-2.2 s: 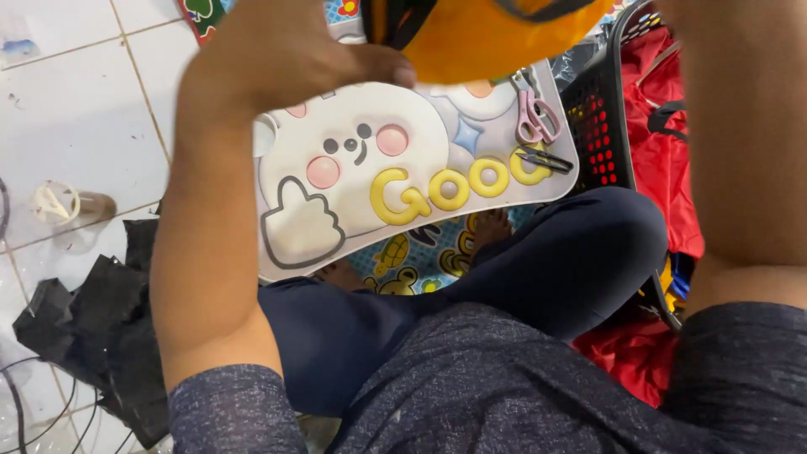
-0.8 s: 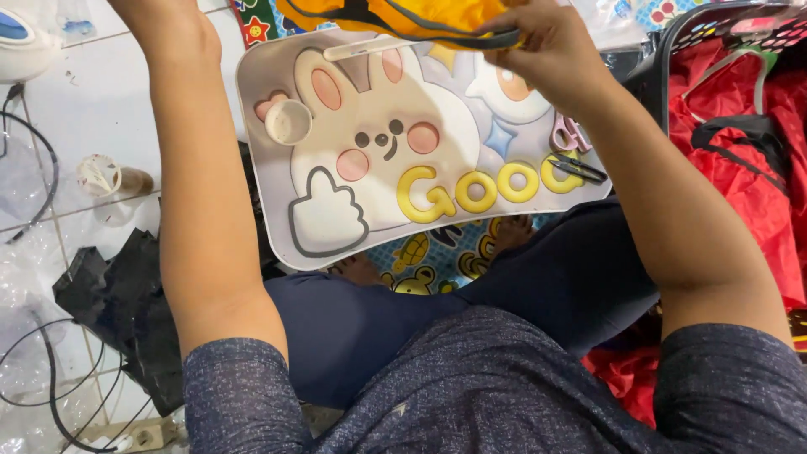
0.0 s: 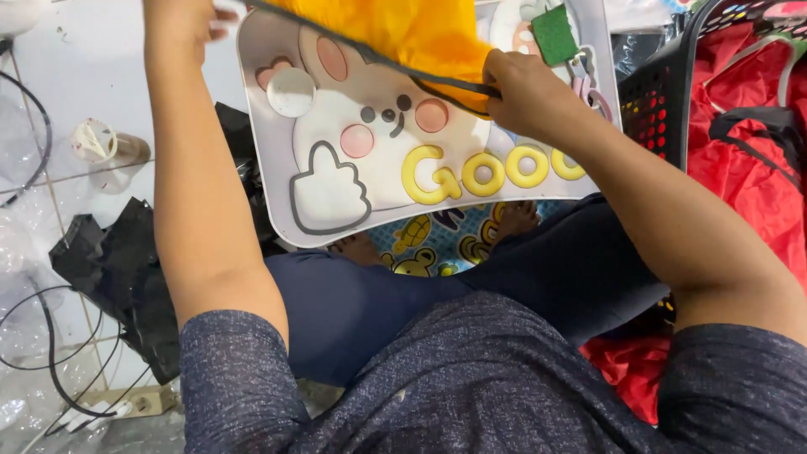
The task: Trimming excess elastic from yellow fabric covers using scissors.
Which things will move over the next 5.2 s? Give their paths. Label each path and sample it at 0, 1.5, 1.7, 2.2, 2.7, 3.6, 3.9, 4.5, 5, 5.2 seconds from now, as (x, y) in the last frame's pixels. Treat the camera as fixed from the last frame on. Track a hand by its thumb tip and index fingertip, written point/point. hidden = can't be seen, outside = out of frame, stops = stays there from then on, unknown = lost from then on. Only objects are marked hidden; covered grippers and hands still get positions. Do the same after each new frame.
yellow fabric cover with dark elastic trim: (397, 35) (387, 56) (360, 63) (371, 62) (381, 62) (329, 48) (327, 42) (403, 81) (404, 87) (380, 85)
right hand: (496, 102)/(493, 83) (493, 44)/(490, 32) (450, 117)/(439, 88) unknown

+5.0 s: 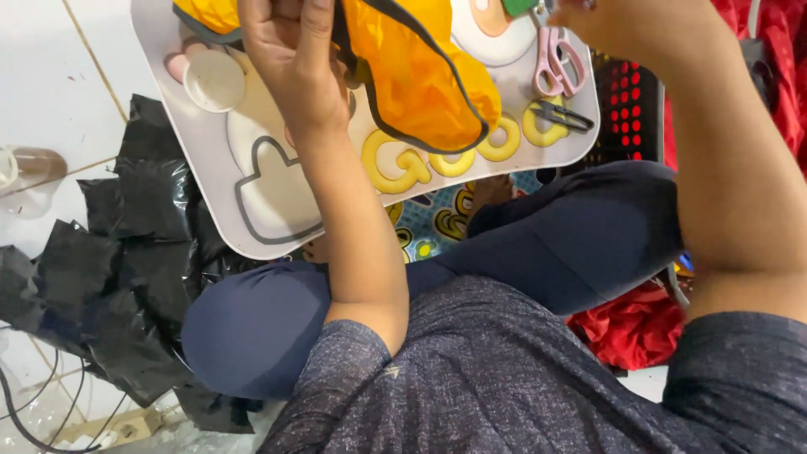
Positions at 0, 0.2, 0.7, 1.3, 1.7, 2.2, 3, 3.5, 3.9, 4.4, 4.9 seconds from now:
yellow fabric cover with dark elastic trim: (391, 63) (362, 62) (340, 34) (366, 29) (370, 35) (366, 55) (363, 68) (364, 63) (367, 61) (370, 56) outside
small black thread snips: (562, 116) (562, 116) (550, 119) outside outside outside (370, 12) outside (383, 5) outside outside
left hand: (324, 0)/outside (316, 1)/outside outside outside outside (370, 10)/outside (381, 19)/outside (373, 13)/outside (382, 21)/outside (384, 13)/outside (376, 1)/outside

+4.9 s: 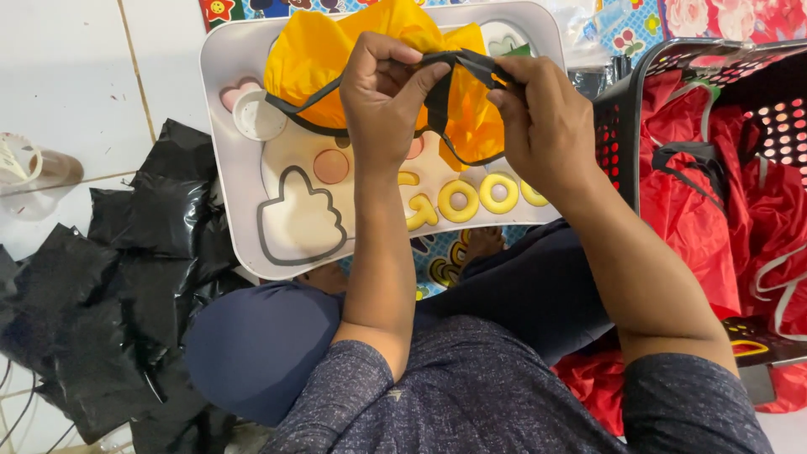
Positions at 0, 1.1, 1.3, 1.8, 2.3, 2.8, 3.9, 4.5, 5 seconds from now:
yellow fabric cover with dark elastic trim: (397, 44) (389, 36) (376, 41) (385, 48) (368, 54) (372, 58) (370, 60) (367, 63) (371, 69)
small black thread snips: (496, 74) (521, 51) (527, 66) (533, 64) (515, 58) (486, 60) (494, 66) (506, 70) (498, 75)
left hand: (443, 70)/(412, 63) (449, 69)/(421, 70) (458, 77)/(431, 43) (464, 80)/(458, 45) (444, 63)/(437, 45) (446, 57)/(439, 45) (446, 62)/(436, 34) (448, 64)/(444, 40) (449, 68)/(449, 48)
right hand: (500, 89)/(505, 65) (515, 68)/(524, 41) (495, 78)/(513, 37) (504, 60)/(510, 51) (501, 74)/(520, 44) (485, 79)/(497, 44) (496, 83)/(503, 62) (501, 84)/(510, 60) (494, 90)/(503, 68)

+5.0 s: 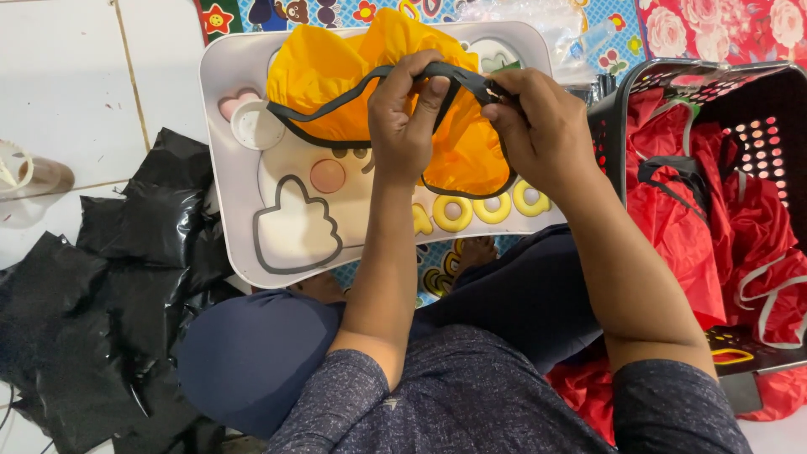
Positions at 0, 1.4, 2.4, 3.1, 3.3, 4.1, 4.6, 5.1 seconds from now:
small black thread snips: (492, 91) (500, 93) (510, 84) (513, 85) (501, 91) (504, 82) (505, 90) (503, 90)

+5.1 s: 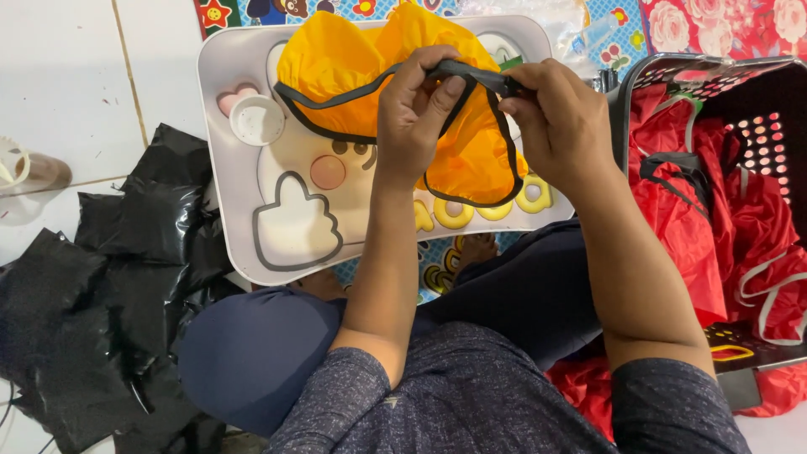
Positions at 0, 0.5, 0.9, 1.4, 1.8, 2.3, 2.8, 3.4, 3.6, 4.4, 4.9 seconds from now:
left hand: (461, 86)/(459, 59) (463, 87)/(461, 60) (463, 87)/(462, 60) (466, 90)/(467, 63) (460, 85)/(460, 64) (455, 82)/(459, 79) (456, 83)/(461, 84) (456, 83)/(460, 83) (455, 76)/(455, 71) (459, 75)/(461, 68) (459, 78)/(457, 56)

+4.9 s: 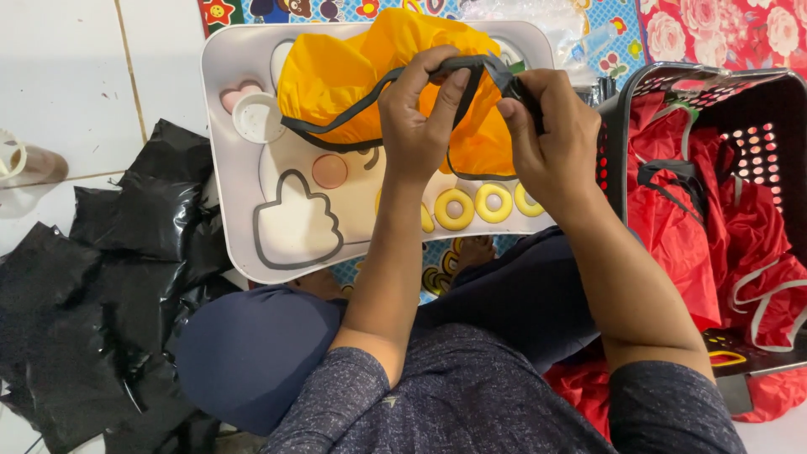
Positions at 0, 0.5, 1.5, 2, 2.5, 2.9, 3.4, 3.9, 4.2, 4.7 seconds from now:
yellow fabric cover with dark elastic trim: (378, 78) (380, 79) (381, 79) (373, 75) (372, 74) (374, 74) (447, 106) (462, 128) (470, 147) (468, 148)
small black thread snips: (513, 87) (511, 92) (533, 79) (514, 84) (504, 92) (540, 82) (539, 87) (535, 95) (535, 89) (527, 74)
left hand: (465, 79)/(463, 57) (460, 85)/(458, 49) (470, 94)/(451, 51) (471, 91)/(442, 58) (474, 99)/(450, 70) (478, 99)/(463, 61) (447, 78)/(431, 42) (490, 106)/(492, 91) (484, 122)/(495, 74) (492, 124)/(497, 75)
right hand: (501, 99)/(520, 85) (506, 106)/(516, 89) (523, 98)/(536, 73) (509, 100)/(520, 75) (508, 103)/(516, 77) (511, 107)/(539, 77) (519, 90)/(518, 91) (513, 98)/(517, 98) (513, 90)/(515, 91) (510, 82)/(506, 75)

